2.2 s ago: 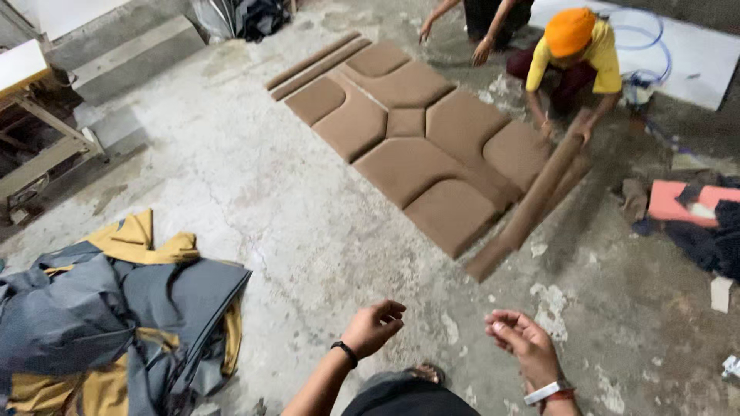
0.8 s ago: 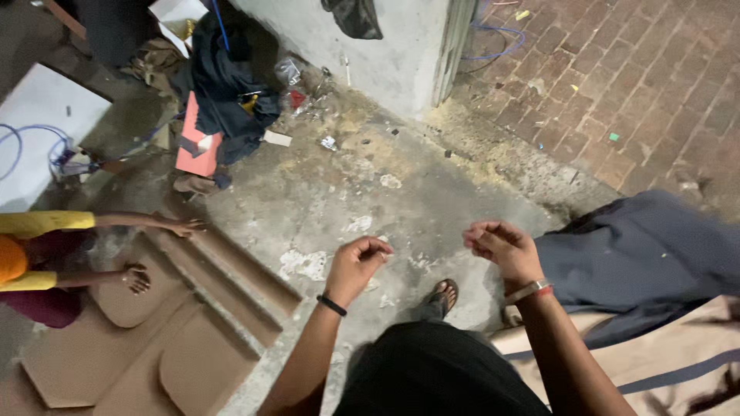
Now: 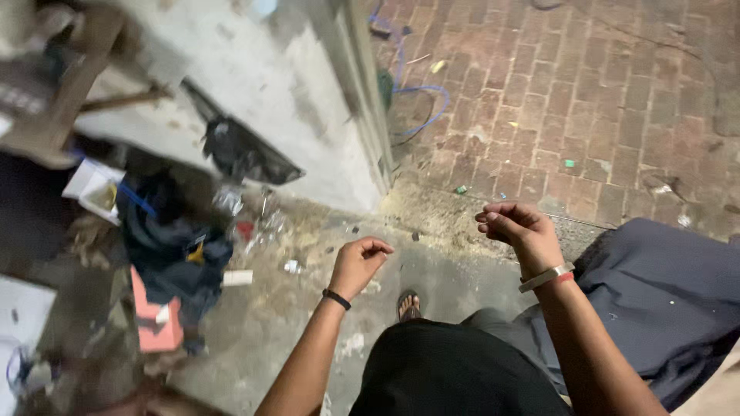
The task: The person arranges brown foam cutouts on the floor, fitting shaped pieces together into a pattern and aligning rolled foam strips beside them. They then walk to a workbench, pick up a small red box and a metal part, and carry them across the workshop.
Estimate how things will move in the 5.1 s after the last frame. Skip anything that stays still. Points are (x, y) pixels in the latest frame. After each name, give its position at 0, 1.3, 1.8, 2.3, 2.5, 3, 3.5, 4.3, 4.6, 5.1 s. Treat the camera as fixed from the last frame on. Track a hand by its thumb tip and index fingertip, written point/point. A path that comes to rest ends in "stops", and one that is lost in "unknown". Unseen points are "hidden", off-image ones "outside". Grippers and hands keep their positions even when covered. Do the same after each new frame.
left hand: (385, 255)/(389, 250) (506, 38)/(509, 33) outside outside outside outside outside outside outside outside
right hand: (494, 216)/(489, 210) outside outside outside outside outside outside outside outside outside

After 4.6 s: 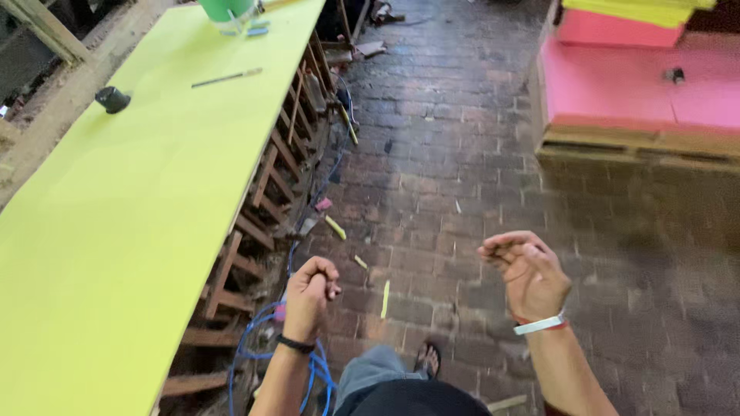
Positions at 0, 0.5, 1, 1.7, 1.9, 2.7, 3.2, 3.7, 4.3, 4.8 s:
left hand: (323, 277)/(330, 275) (306, 132)/(308, 127) (353, 11)/(357, 6) outside outside outside outside outside outside/(183, 0) (254, 53)/(250, 62)
right hand: (530, 250)/(506, 241) (486, 59)/(468, 65) outside outside outside outside outside outside outside outside

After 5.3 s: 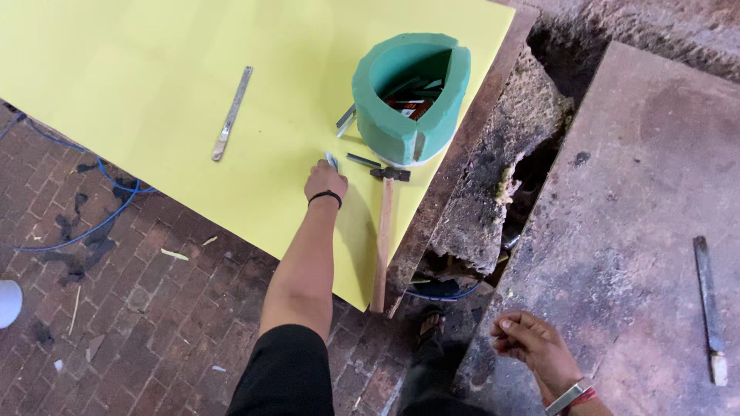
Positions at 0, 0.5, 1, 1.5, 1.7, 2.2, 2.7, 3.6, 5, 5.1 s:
bunch of metal staple strips: (331, 162) (353, 168) (381, 178) (371, 196) (366, 213) (406, 91) hidden hidden hidden hidden
single metal staple strip: (363, 161) (363, 161) (363, 161) (363, 161) (363, 161) (418, 113) hidden hidden hidden hidden
pair of metal staple strips: (346, 120) (346, 120) (346, 120) (346, 120) (346, 120) (356, 132) (365, 142) (423, 119) hidden hidden
small red staple box: (410, 107) (410, 107) (423, 127) (504, 164) (492, 209) (478, 206) (478, 209) (453, 189) outside outside
left hand: (339, 176)/(324, 168) (353, 164)/(359, 162) (386, 194)/(386, 178) (373, 212)/(375, 203) (366, 227)/(370, 214) (407, 122)/(402, 94) (372, 149)/(359, 113) (406, 118)/(403, 97) outside outside
right hand: (508, 324)/(498, 325) (492, 263)/(484, 260) (427, 142)/(450, 132) (524, 185)/(514, 187) (510, 235)/(496, 230) (497, 232)/(482, 225) (496, 234)/(481, 228) (475, 215)/(458, 212) outside outside

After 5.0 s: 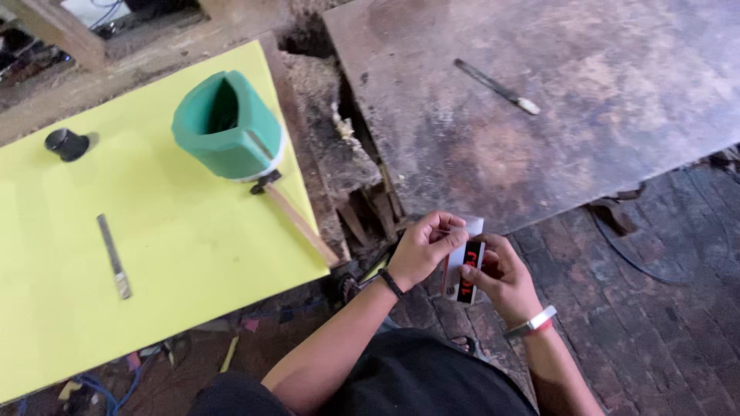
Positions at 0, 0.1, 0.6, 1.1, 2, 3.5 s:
small red staple box: (464, 268) (476, 277) (582, 309) (726, 259) outside hidden
left hand: (460, 236)/(458, 229) (471, 238)/(470, 228) (593, 264)/(596, 268) outside/(738, 226) outside outside
right hand: (464, 267)/(472, 238) (476, 279)/(495, 244) (584, 321)/(621, 279) (730, 257)/outside outside outside

